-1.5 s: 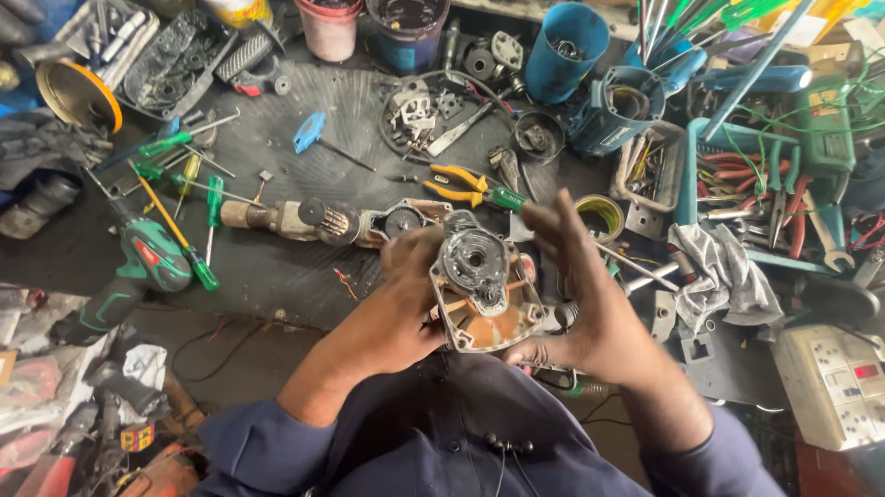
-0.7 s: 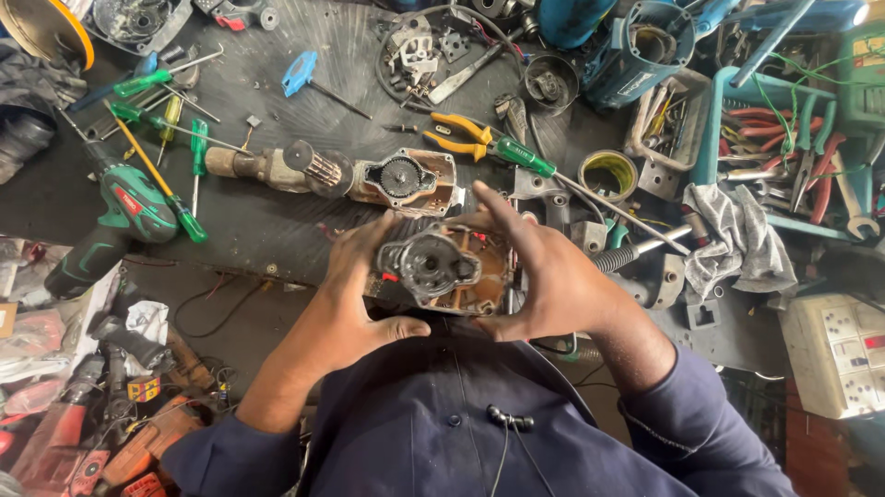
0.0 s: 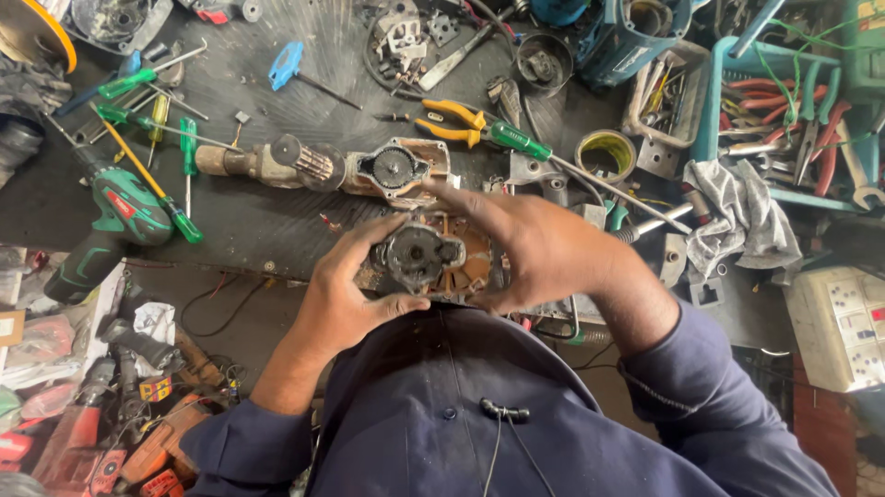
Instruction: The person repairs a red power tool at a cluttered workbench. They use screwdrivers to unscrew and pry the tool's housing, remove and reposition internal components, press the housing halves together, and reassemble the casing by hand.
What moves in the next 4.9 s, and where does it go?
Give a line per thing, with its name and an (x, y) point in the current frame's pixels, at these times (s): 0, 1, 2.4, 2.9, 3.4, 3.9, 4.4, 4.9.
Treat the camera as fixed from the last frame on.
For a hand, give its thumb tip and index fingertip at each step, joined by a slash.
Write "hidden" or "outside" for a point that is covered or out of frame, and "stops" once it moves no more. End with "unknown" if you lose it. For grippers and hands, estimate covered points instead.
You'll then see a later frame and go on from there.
metal gear plate with motor armature: (431, 257) (450, 259) (455, 262) (416, 242) (377, 229) (374, 261) (368, 283) (180, 248)
red motor housing: hidden hidden hidden (456, 253) (402, 242) (403, 265) (401, 284) (447, 275)
left hand: (427, 307)/(398, 219) (438, 306)/(440, 200) (425, 291)/(438, 218) (408, 294)/(409, 193) (381, 273)/(373, 195) (379, 305)/(373, 209) (371, 317)/(368, 238) (178, 286)/(167, 209)
right hand: (485, 304)/(435, 177) (472, 316)/(464, 197) (463, 296)/(463, 216) (423, 326)/(455, 203) (382, 278)/(412, 198) (370, 300)/(407, 230) (381, 289)/(401, 240) (410, 292)/(458, 232)

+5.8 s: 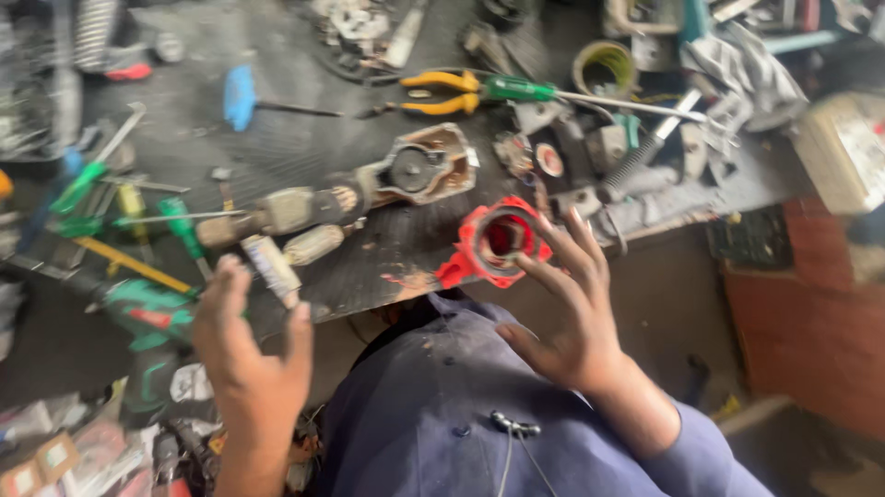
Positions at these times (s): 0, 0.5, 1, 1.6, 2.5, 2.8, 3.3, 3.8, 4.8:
gray rag: (740, 86) (740, 86) (740, 86) (744, 74) (669, 198) (862, 175) (490, 187) (470, 250) (404, 223)
dark gray plastic ring insert: (503, 242) (503, 242) (503, 242) (503, 242) (503, 242) (503, 242) (503, 242) (508, 241) (540, 290)
left hand: (294, 304)/(230, 267) outside unknown
right hand: (494, 321)/(518, 256) (478, 345)/(493, 281) (554, 311)/(466, 260) (760, 73)/(807, 38) (784, 291)/(845, 226) (874, 170)/(871, 75) (611, 276)/(608, 197) (519, 270)/(523, 207) (532, 285)/(528, 262)

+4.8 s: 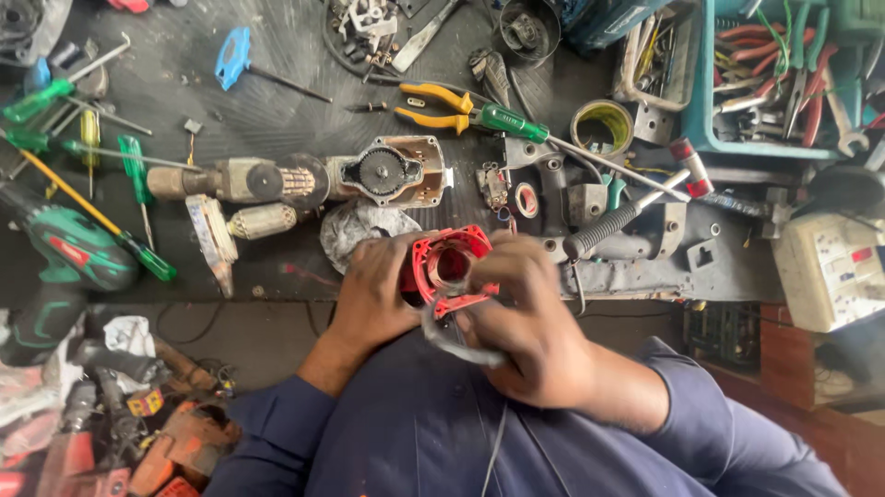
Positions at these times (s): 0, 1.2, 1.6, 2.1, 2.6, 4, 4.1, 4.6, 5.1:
dark gray plastic ring insert: (465, 331) (460, 262) (461, 264) (456, 267) (459, 263) (451, 265) (451, 265) stops
left hand: (446, 306)/(430, 237) (434, 255)/(420, 240) (435, 245)/(420, 245) (431, 242)/(413, 250) (436, 240)/(419, 244) (421, 260)/(416, 240) (423, 260)/(417, 242) (424, 269)/(413, 262) (429, 267)/(415, 254)
right hand: (466, 324)/(468, 299) (491, 308)/(490, 230) (493, 288)/(486, 226) (482, 253)/(467, 225) (503, 229)/(478, 213) (502, 296)/(482, 283) (502, 295)/(481, 283) (507, 302)/(479, 287) (482, 264)/(482, 215)

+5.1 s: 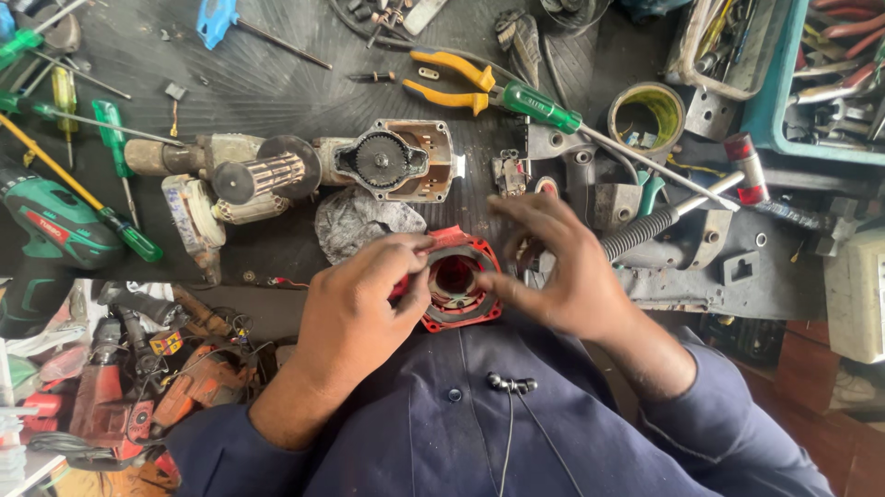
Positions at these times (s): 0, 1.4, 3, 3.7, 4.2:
metal gear plate with motor armature: (203, 222) (203, 222) (203, 222) (194, 220) (224, 217)
left hand: (429, 274)/(413, 260) (427, 271)/(421, 237) (383, 314)/(379, 257) (198, 229)/(168, 179) (239, 241)/(211, 157)
right hand: (489, 274)/(494, 218) (475, 262)/(473, 231) (519, 264)/(503, 216) (556, 300)/(594, 246) (454, 379)/(497, 349)

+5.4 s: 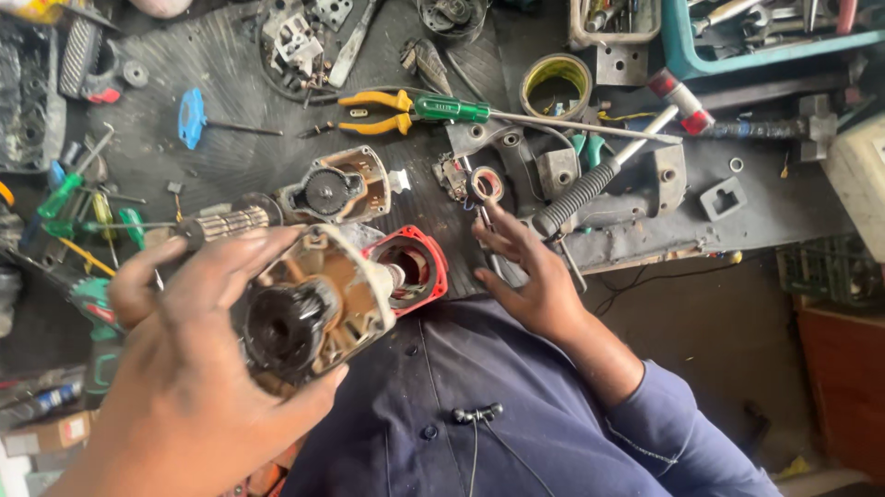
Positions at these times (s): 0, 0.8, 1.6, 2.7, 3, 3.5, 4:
metal gear plate with motor armature: (315, 306) (383, 275) (405, 257) (390, 283) (402, 275) (414, 259) (383, 282)
red motor housing: (411, 269) (411, 269) (411, 269) hidden hidden hidden (423, 296)
left hand: (336, 372)/(243, 246) (435, 306)/(311, 207) (414, 313)/(352, 229) (400, 331)/(358, 238) (403, 329)/(370, 242) (437, 319)/(374, 207) (392, 329)/(365, 221)
right hand: (482, 280)/(499, 204) (470, 292)/(462, 233) (453, 295)/(421, 204) (424, 309)/(362, 224) (435, 314)/(379, 218) (452, 303)/(443, 173) (400, 325)/(388, 239)

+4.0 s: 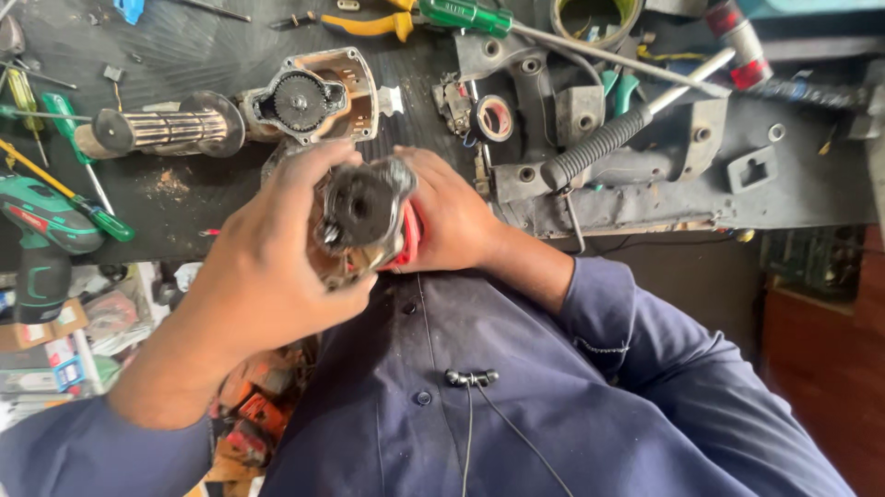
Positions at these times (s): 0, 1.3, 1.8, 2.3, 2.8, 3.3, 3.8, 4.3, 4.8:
metal gear plate with motor armature: (362, 218) (370, 276) (394, 253) (371, 176) (380, 223) (461, 233) (441, 211) (438, 221) (439, 225)
red motor housing: (408, 237) (480, 286) (486, 280) (428, 273) (434, 291) (449, 322) (458, 299) (464, 308) (461, 306)
left hand: (369, 273)/(346, 138) (383, 365)/(358, 117) (413, 348)/(297, 95) (330, 266)/(330, 97) (367, 329)/(321, 136) (442, 416)/(304, 214) (427, 300)/(419, 282) (419, 297)/(417, 286) (408, 290)/(405, 279)
right hand: (379, 266)/(374, 166) (429, 329)/(388, 209) (445, 326)/(408, 206) (395, 272)/(372, 200) (411, 322)/(401, 220) (504, 299)/(443, 210) (511, 238)/(419, 159) (491, 243)/(411, 163) (474, 243)/(420, 174)

